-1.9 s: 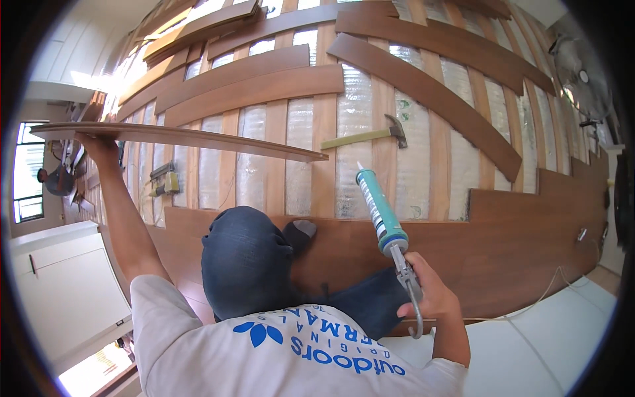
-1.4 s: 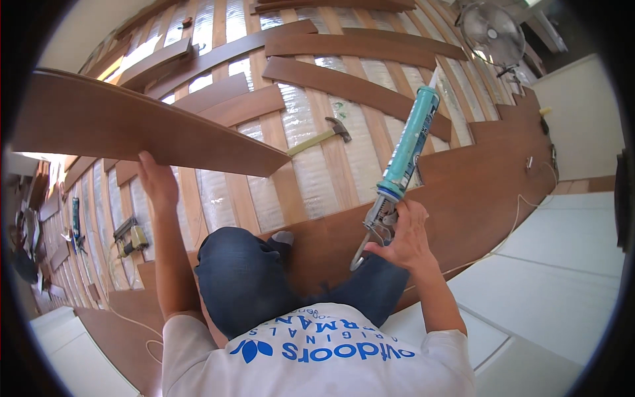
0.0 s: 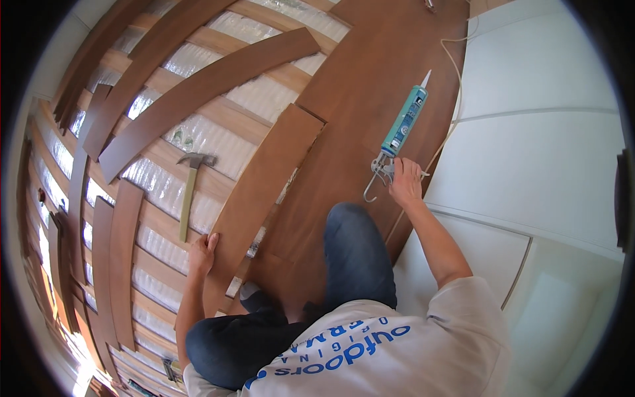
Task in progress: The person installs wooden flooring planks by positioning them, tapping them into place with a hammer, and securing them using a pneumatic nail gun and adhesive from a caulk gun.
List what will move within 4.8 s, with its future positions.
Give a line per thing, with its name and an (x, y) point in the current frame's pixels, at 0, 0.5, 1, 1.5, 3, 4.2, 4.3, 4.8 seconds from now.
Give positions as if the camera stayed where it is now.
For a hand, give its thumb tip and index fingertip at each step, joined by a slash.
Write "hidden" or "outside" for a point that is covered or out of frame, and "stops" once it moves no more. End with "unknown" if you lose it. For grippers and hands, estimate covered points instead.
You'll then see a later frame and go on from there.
brown wooden floor plank: (250, 198) (263, 210) (276, 214) (286, 225) (270, 225) (269, 219) (269, 217) (272, 206)
caulk gun with teal tube: (401, 129) (369, 105) (241, 42) (205, 43) hidden (180, 87) stops
claw hammer with yellow-green handle: (190, 189) (190, 189) (190, 189) (190, 189) (190, 189) (195, 189) (196, 186) (196, 208)
left hand: (217, 234)/(212, 244) (230, 236)/(221, 236) (234, 248)/(224, 233) (212, 295)/(199, 282) (200, 319)/(204, 326) (216, 320)/(196, 314) (217, 320)/(196, 312) (224, 302)/(199, 299)
right hand: (394, 180)/(397, 159) (373, 156)/(371, 137) (262, 75)/(259, 64) (209, 69)/(222, 49) (265, 168)/(260, 159) (197, 165)/(211, 165) (195, 162)/(207, 166) (205, 193)/(201, 183)

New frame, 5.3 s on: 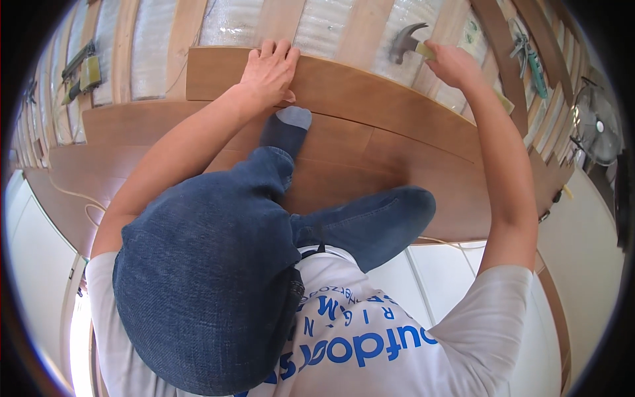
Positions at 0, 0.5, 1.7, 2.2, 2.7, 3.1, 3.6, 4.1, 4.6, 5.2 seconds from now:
claw hammer with yellow-green handle: (442, 62) (437, 72) (430, 70) (381, 42) (133, 110) (144, 106) (142, 93) (135, 102) (136, 106) (132, 108)
left hand: (289, 93)/(292, 54) (287, 92)/(290, 54) (330, 111)/(336, 97) (368, 69)/(366, 70) (148, 90)/(144, 99) (139, 96)/(138, 102) (153, 90)/(147, 95) (148, 96)/(145, 105) (146, 98)/(145, 107) (144, 101)/(141, 108)
right hand: (428, 66)/(428, 54) (430, 72)/(431, 61) (432, 72)/(425, 61) (372, 81)/(378, 50) (393, 126)/(425, 117) (379, 115)/(416, 106) (384, 122)/(417, 114) (478, 158)/(478, 154) (477, 161)/(478, 158) (483, 159)/(486, 156)

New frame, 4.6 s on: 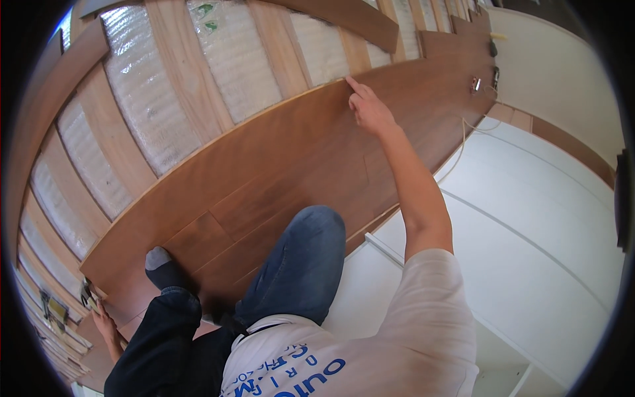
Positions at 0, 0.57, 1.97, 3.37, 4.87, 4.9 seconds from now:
claw hammer with yellow-green handle: (96, 306) (96, 308) (97, 310) (95, 306) (81, 284) (87, 282)
left hand: (96, 299)/(101, 302) (96, 301)/(100, 303) (97, 302)/(102, 305) (98, 302)/(104, 306) (81, 340)/(66, 318) (94, 338)/(69, 313)
right hand: (360, 109)/(357, 107) (364, 103)/(363, 98) (355, 112)/(349, 84) (333, 99)/(354, 77) (103, 313)/(81, 278) (94, 304)/(77, 273)

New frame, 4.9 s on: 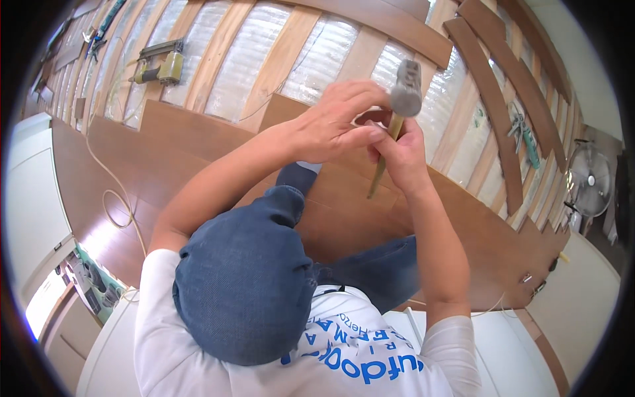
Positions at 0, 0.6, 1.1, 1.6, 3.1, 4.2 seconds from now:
claw hammer with yellow-green handle: (395, 123) (396, 116) (287, 53) (277, 69) (379, 71) (379, 71)
yellow pneumatic nail gun: (163, 65) (163, 65) (163, 65) (163, 65) (367, 124) (345, 103)
beige air hose: (119, 201) (119, 201) (119, 201) (119, 201) (98, 186) (146, 202)
left hand: (385, 135)/(393, 104) (297, 160)/(288, 125) (294, 174)/(285, 141) (288, 173)/(284, 145) (335, 144)/(348, 115) (315, 105)/(320, 99)
right hand: (368, 128)/(370, 105) (401, 124)/(401, 115) (287, 54)/(282, 55) (287, 68)/(277, 66) (354, 135)/(342, 120) (345, 132)/(343, 122)

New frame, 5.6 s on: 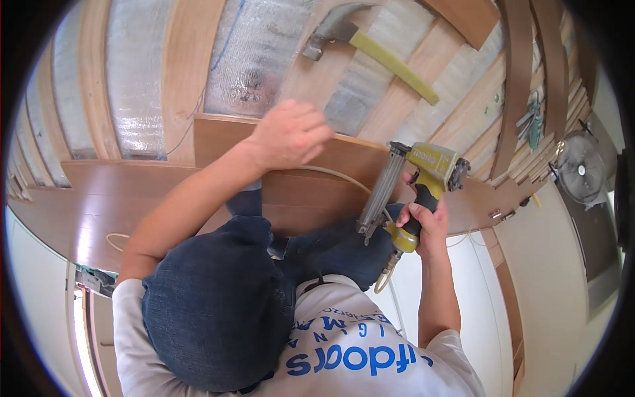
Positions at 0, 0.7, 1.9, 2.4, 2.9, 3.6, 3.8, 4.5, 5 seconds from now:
yellow pneumatic nail gun: (419, 187) (410, 179) (369, 307) (138, 294) (123, 281) (124, 271) (118, 271) (119, 361) (436, 324)
beige air hose: (332, 173) (335, 178) (169, 200) (145, 258) (141, 254) (152, 242) (146, 250) (133, 287) (343, 241)
left hand: (316, 141)/(327, 134) (338, 147)/(342, 139) (246, 156)/(253, 153) (111, 184)/(109, 183) (113, 188)/(111, 188) (114, 189)/(112, 189) unknown
right hand: (413, 205)/(416, 179) (398, 206)/(397, 178) (392, 264)/(402, 248) (213, 232)/(208, 189) (205, 219)/(193, 183) (198, 213)/(195, 187) (191, 208)/(188, 173) (264, 287)/(276, 249) (448, 274)/(443, 270)

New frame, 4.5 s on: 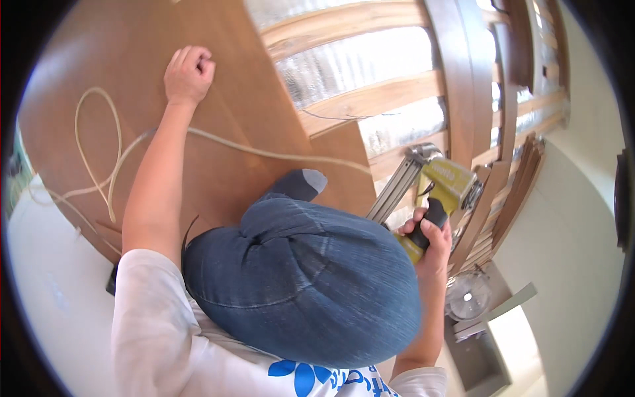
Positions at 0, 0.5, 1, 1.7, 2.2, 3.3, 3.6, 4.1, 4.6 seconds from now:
yellow pneumatic nail gun: (435, 194) (386, 312) (358, 293) (395, 291) (393, 255) (400, 271) (402, 275) stops
beige air hose: (268, 154) (353, 238) (346, 263) (383, 273) (379, 233) (382, 253) (384, 268) stops
left hand: (203, 60)/(206, 58) (259, 78)/(255, 73) (366, 120)/(357, 108) (364, 239)/(363, 228) (371, 246)/(368, 235) (373, 248)/(369, 239) (367, 260)/(365, 253) stops
right hand: (424, 221)/(426, 208) (388, 318)/(384, 315) (360, 297)/(356, 296) (389, 299)/(389, 291) (390, 265)/(390, 252) (395, 280)/(395, 273) (399, 282)/(400, 273) (397, 283)/(398, 273) (396, 286)/(396, 277)

